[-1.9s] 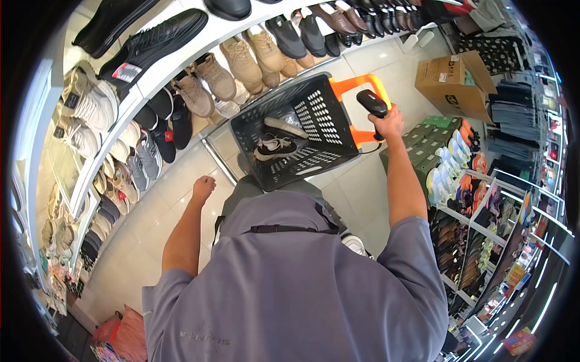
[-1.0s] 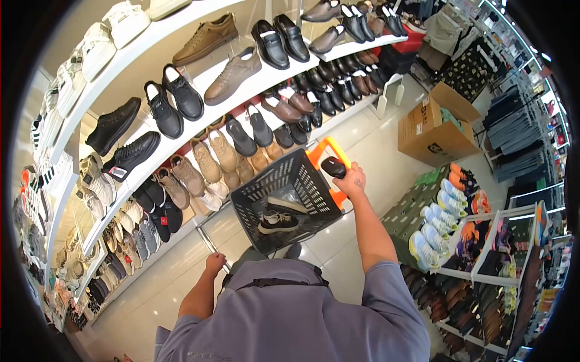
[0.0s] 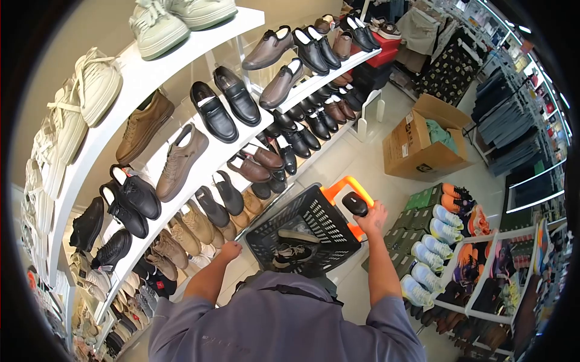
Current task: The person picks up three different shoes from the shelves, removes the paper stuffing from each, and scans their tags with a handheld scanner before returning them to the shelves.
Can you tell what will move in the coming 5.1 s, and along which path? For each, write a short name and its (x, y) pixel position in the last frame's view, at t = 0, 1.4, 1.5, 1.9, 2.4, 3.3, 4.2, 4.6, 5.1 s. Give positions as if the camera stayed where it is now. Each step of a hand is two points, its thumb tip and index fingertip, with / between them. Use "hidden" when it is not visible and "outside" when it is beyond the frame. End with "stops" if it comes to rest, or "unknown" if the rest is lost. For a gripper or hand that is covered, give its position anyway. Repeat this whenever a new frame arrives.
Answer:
black shopping basket with orange handle: (304, 231) (355, 167) (357, 164) (366, 156) (376, 147) (380, 130) (390, 134) (381, 158) (384, 155)
black handheld barcode scanner: (355, 205) (395, 130) (397, 128) (404, 122) (412, 111) (416, 105) (392, 102) (395, 129) (416, 165)
left hand: (240, 246)/(240, 250) (291, 194)/(289, 199) (293, 183)/(292, 189) (327, 176)/(327, 180) (328, 218)/(330, 221) (334, 160)/(332, 164) (383, 93)/(377, 84) (371, 116)/(368, 113) (371, 107)/(360, 106)
right hand: (356, 216)/(363, 210) (397, 139)/(407, 132) (399, 136)/(407, 129) (407, 130)/(412, 123) (414, 118)/(419, 114) (418, 109)/(423, 105) (397, 106)/(392, 97) (402, 138)/(396, 128) (422, 171)/(417, 164)

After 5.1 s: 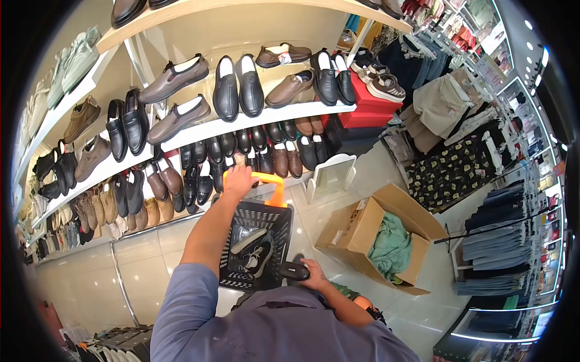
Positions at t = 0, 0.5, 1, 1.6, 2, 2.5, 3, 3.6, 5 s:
black shopping basket with orange handle: (256, 240) (244, 238) (255, 234) (270, 226) (276, 215) (270, 212) (266, 207) stops
black handheld barcode scanner: (295, 271) (324, 263) (328, 253) (324, 237) (314, 231) (311, 207) (328, 182) (341, 181) (312, 140)
black leather slip-on shoe: (324, 78) (324, 78) (324, 78) (324, 78) (324, 78) (324, 78) (324, 78) (325, 78) (332, 163)
white shoe stuffing insert: (324, 62) (324, 62) (324, 62) (324, 62) (324, 62) (324, 62) (324, 62) (325, 61) (329, 167)
left hand: (259, 179)/(249, 173) (222, 176)/(208, 176) (192, 203)/(182, 214) (212, 236)/(218, 250) (229, 213)/(233, 225) (226, 215)/(229, 227) (301, 129)/(296, 122) (335, 74)/(327, 67) (330, 190)/(327, 180)
right hand: (298, 281)/(298, 269) (329, 270)/(329, 254) (333, 260)/(333, 249) (330, 245)/(331, 238) (320, 236)/(320, 229) (320, 212)/(316, 205) (335, 189)/(333, 188) (346, 186)/(344, 185) (335, 153)/(311, 158)

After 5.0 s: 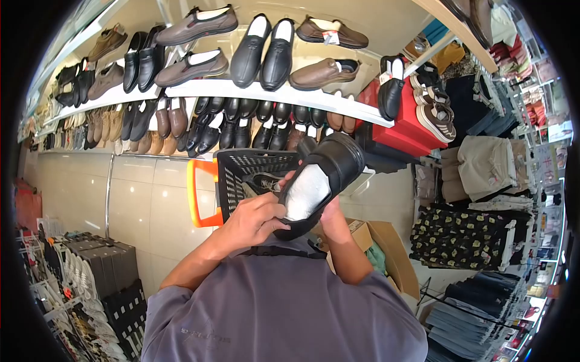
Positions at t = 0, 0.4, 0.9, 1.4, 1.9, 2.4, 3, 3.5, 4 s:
black handheld barcode scanner: (307, 148) (306, 158) (304, 176) (310, 188) (307, 191) (303, 185) (321, 187) (339, 190) (330, 223)
black leather slip-on shoe: (319, 184) (297, 195) (276, 195) (282, 201) (278, 204) (276, 196) (295, 201) (277, 212) (261, 217)
white shoe stuffing insert: (306, 191) (264, 205) (242, 207) (246, 212) (238, 213) (212, 211) (200, 151) (216, 125) (211, 128)
left hand: (284, 224)/(282, 213) (258, 226)/(249, 209) (242, 215)/(238, 183) (250, 226)/(250, 199) (240, 234)/(238, 206) (201, 237)/(196, 209) (185, 196)/(203, 151) (153, 173)/(231, 152) (162, 154)/(223, 158)
right hand: (327, 176)/(298, 167) (304, 222)/(296, 181) (280, 227)/(289, 180) (275, 237)/(295, 189) (273, 239)/(291, 192) (275, 230)/(292, 188) (306, 231)/(257, 204) (264, 220)/(246, 221) (298, 233)/(308, 209)

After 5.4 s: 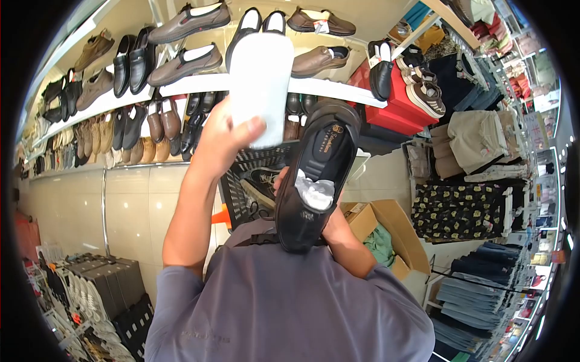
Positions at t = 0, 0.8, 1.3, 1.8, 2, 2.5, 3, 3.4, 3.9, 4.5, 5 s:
black handheld barcode scanner: hidden (350, 172) (348, 170) (341, 171) (342, 177) (343, 180) (339, 179) (335, 175) (349, 172) (333, 169) (312, 164)
black leather slip-on shoe: (317, 174) (324, 172) (320, 172) (311, 177) (313, 180) (315, 182) (311, 182) (306, 179) (322, 172) (308, 179) (289, 184)
white shoe stuffing insert: (260, 89) (314, 158) (313, 157) (294, 162) (294, 174) (305, 170) (303, 170) (295, 174) (318, 148) (300, 150) (270, 151)
left hand: (261, 120)/(269, 94) (304, 178)/(299, 143) (313, 171)/(307, 133) (295, 186)/(282, 129) (285, 212)/(282, 142) (292, 201)/(302, 163) (297, 197)/(288, 120) (299, 195)/(289, 126) (292, 175)/(290, 142) (300, 199)/(299, 176) (282, 181)/(274, 167)
right hand: (343, 182)/(284, 174) (345, 180)/(310, 163) (337, 182)/(311, 159) (328, 188)/(304, 160) (332, 193)/(305, 162) (331, 196)/(304, 163) (329, 193)/(295, 169) (323, 194)/(296, 164) (348, 176)/(313, 155) (332, 169)/(301, 170) (305, 172)/(297, 176)

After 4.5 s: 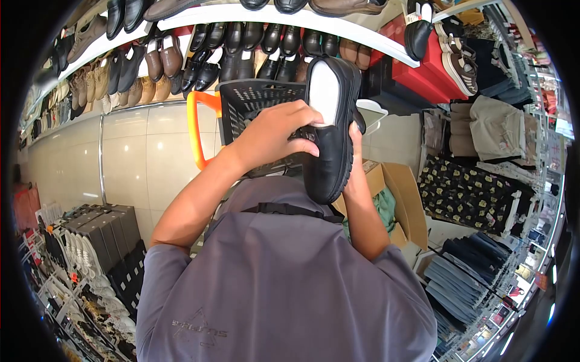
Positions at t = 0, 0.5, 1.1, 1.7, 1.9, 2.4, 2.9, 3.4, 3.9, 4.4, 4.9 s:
black handheld barcode scanner: (359, 121) (331, 111) (345, 199) (345, 234) (343, 234) (332, 183) (345, 135) (381, 125) (394, 131) (419, 116) (395, 132)
black leather slip-on shoe: (329, 129) (302, 131) (263, 121) (256, 135) (256, 134) (253, 125) hidden hidden hidden hidden hidden
black leather slip-on shoe with tag: (418, 33) (418, 33) (418, 33) (418, 33) (418, 33) (418, 33) (418, 33) (420, 30) (419, 30) (393, 76) (356, 124)
white shoe stuffing insert: (324, 92) (283, 89) (247, 104) (250, 119) (247, 120) (249, 131) hidden hidden hidden hidden hidden
white shoe stuffing insert: (426, 13) (426, 13) (426, 13) (426, 13) (426, 13) (426, 13) (426, 13) (426, 14) (425, 12) (410, 82) (374, 136)
left hand: (316, 153)/(319, 124) (295, 127)/(287, 109) (265, 121)/(260, 114) (255, 138)/(257, 132) (256, 140)/(256, 132) (265, 165)/(263, 162) (325, 95)/(323, 92) (427, 41)/(406, 26) (431, 41)/(420, 33) (393, 112)/(379, 74) (332, 175)/(324, 117)
right hand: (358, 122)/(319, 117) (322, 120)/(312, 122) (343, 213)/(348, 214) (345, 247)/(350, 242) (344, 245)/(348, 239) (333, 200)/(340, 187) (346, 153)/(349, 136) (382, 141)/(384, 126) (393, 143)/(394, 132) (410, 122)/(407, 119) (380, 140)/(371, 114)

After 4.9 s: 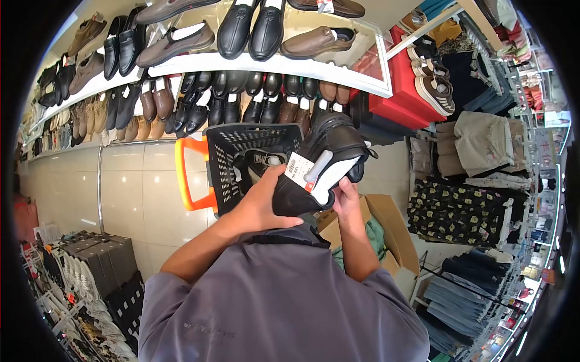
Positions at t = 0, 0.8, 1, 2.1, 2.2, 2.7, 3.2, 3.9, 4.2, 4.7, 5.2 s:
black handheld barcode scanner: (357, 170) (303, 131) (306, 141) (395, 143) (396, 149) (378, 163) (375, 163) (385, 168) (389, 180) (376, 171) (373, 164)
black leather slip-on shoe with tag: (319, 167) (262, 163) (258, 166) (309, 189) (310, 188) (305, 202) (301, 203) (309, 202) (311, 206) (301, 204) (303, 201)
white shoe stuffing insert: (333, 178) (270, 143) (265, 151) (312, 170) (302, 183) (295, 190) (290, 190) (258, 197) (257, 187) (222, 140) (273, 163)
left hand: (295, 217)/(285, 165) (218, 148)/(265, 148) (215, 151)/(262, 149) (257, 178)/(254, 167) (284, 201)/(281, 185) (295, 218)/(283, 187) (296, 219)/(279, 193) (238, 211)/(234, 188) (216, 199)/(248, 165) (197, 186)/(236, 141) (249, 175)/(285, 157)
right hand: (341, 180)/(336, 155) (283, 156)/(285, 136) (283, 168)/(287, 148) (371, 167)/(362, 117) (368, 177)/(362, 119) (345, 189)/(346, 139) (343, 192)/(343, 139) (357, 191)/(354, 145) (364, 204)/(361, 152) (351, 201)/(342, 146) (357, 202)/(335, 142)

